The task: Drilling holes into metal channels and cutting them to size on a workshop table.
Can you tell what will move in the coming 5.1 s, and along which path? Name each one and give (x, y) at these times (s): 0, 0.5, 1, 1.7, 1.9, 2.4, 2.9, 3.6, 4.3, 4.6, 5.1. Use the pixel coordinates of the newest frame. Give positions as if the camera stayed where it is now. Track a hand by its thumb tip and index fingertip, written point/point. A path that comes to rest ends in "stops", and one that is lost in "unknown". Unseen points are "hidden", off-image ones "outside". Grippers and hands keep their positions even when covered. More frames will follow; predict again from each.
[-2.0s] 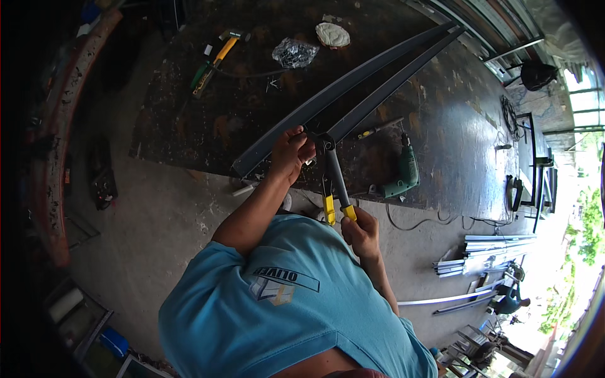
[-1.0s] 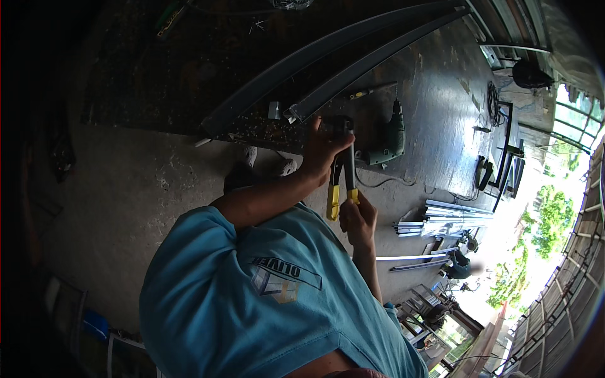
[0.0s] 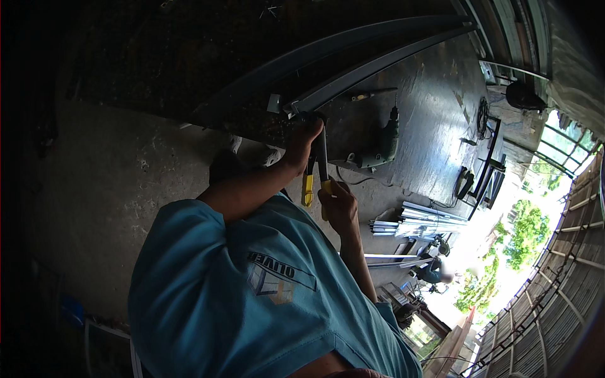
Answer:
yellow-handled rivet gun: (318, 159) (320, 157) (319, 156) (319, 154) (321, 151) (426, 215) (406, 156) stops
green electric drill: (386, 145) (386, 145) (386, 145) (386, 145) (386, 145) (386, 145) (386, 145) (381, 133) (340, 151) (337, 148) (341, 143)
long dark grey metal channel: (376, 64) (376, 64) (376, 64) (376, 64) (376, 64) (376, 64) (376, 64) (361, 72) (346, 83) (348, 87) (352, 87)
left hand: (318, 120)/(322, 128) (319, 117)/(323, 129) (319, 116)/(323, 129) (316, 114)/(322, 123) (326, 116)/(334, 125) (309, 131)/(302, 123) (280, 122)/(271, 111) (285, 106)/(320, 91) (284, 126)/(313, 109) (287, 126)/(315, 110) (290, 128)/(317, 111)
right hand: (323, 190)/(329, 175) (315, 192)/(320, 191) (311, 189)/(314, 191) (315, 188)/(314, 193) (308, 188)/(311, 184) (436, 244)/(430, 232) (392, 160)/(401, 161) (383, 149)/(377, 139) (339, 196)/(356, 156) (339, 191)/(352, 154) (344, 184)/(356, 147)

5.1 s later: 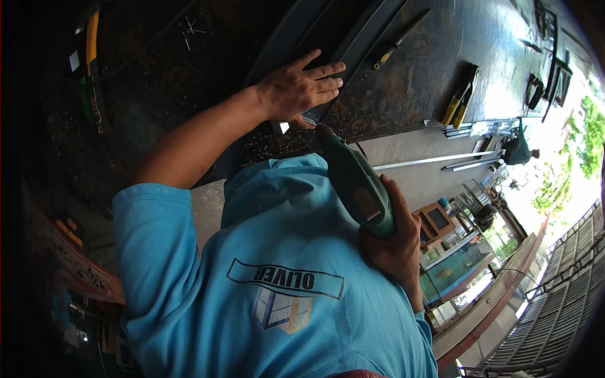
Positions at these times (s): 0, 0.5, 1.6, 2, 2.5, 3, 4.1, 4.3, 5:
green electric drill: (359, 186) (351, 186) (349, 178) (334, 184) (331, 179) (331, 182) (344, 176) (338, 180) (376, 161)
long dark grey metal channel: (369, 33) (370, 31) (367, 39) (365, 41) (368, 34) (369, 39) (355, 49) (354, 50) (359, 44)
right hand: (371, 227)/(382, 177) (367, 224)/(379, 176) (359, 215)/(376, 167) (356, 225)/(359, 174) (358, 228)/(356, 172) (362, 230)/(349, 171) (365, 230)/(352, 167) (364, 232)/(347, 170) (378, 207)/(390, 157)

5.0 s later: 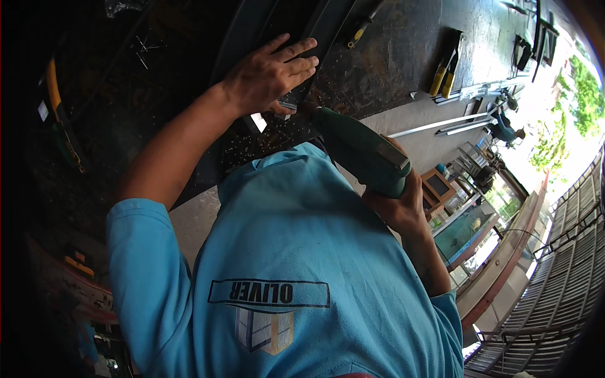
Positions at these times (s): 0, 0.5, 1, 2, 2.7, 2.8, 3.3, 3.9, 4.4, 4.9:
yellow-handled rivet gun: (448, 64) (448, 64) (448, 64) (474, 107) (379, 168) (375, 171) (355, 163) (337, 145) (333, 135) (334, 135)
green electric drill: (361, 151) (447, 126) (426, 53) (428, 58) stops
long dark grey metal channel: (328, 24) outside outside stops
left hand: (286, 110)/(311, 70) (284, 110)/(302, 67) (148, 72)/(142, 72) (243, 65)/(221, 42) (340, 97)/(337, 82) (342, 104)/(335, 85) (369, 134)/(329, 86) (328, 100)/(330, 96) (311, 94)/(326, 100) (309, 93)/(328, 99)
right hand: (371, 197)/(378, 141) (432, 158)/(431, 121) (415, 62)/(403, 62) (459, 144)/(459, 124) (385, 205)/(384, 181) (383, 207)/(382, 183) (380, 188)/(373, 166) (353, 169)/(352, 151) (335, 157)/(335, 150) (341, 167)/(346, 156)

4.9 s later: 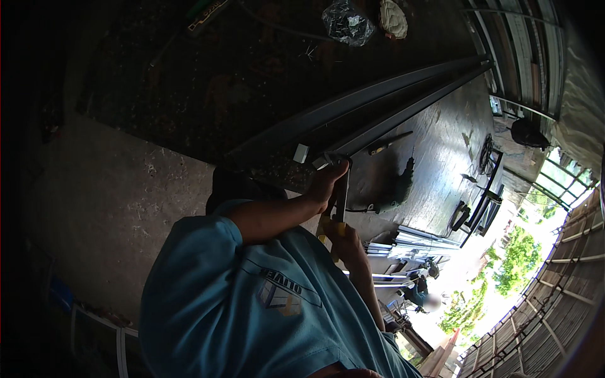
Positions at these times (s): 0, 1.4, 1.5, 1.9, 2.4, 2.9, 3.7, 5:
yellow-handled rivet gun: (338, 200) (340, 201) (340, 201) (397, 204) (437, 265) (416, 207) (418, 198) (418, 198)
long dark grey metal channel: (408, 112) (408, 112) (408, 112) (408, 112) (410, 115) (437, 110) (444, 114) (450, 128)
long dark grey metal channel: (350, 101) (350, 101) (350, 101) (350, 101) (350, 101) (350, 101) (350, 101) (390, 73)
left hand: (346, 162)/(347, 176) (349, 167)/(350, 177) (349, 167)/(349, 178) (422, 198)/(410, 197) (332, 166)/(329, 140) (341, 163)/(342, 135) (340, 190)/(338, 158) (222, 161)/(206, 137)
right hand: (327, 228)/(329, 226) (327, 226)/(321, 228) (326, 224)/(321, 223) (356, 226)/(359, 219) (442, 282)/(440, 274) (405, 204)/(402, 204) (413, 124)/(411, 120) (406, 174)/(408, 170)

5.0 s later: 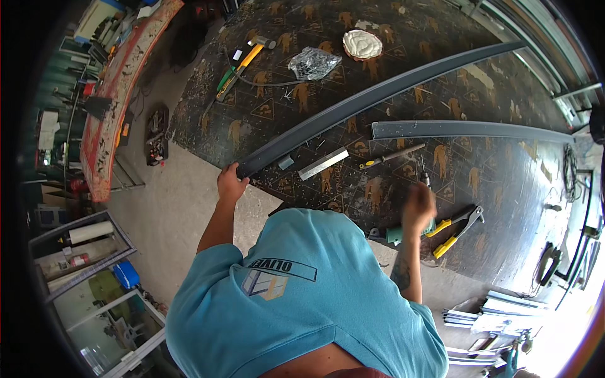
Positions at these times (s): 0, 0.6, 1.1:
short silver aluminium bar: (323, 163) (303, 159) (267, 138)
left hand: (247, 180)/(235, 162) (272, 163)/(261, 145) (285, 159)/(275, 142)
right hand: (413, 189)/(417, 184) (313, 160)/(329, 144) (315, 154)/(327, 147)

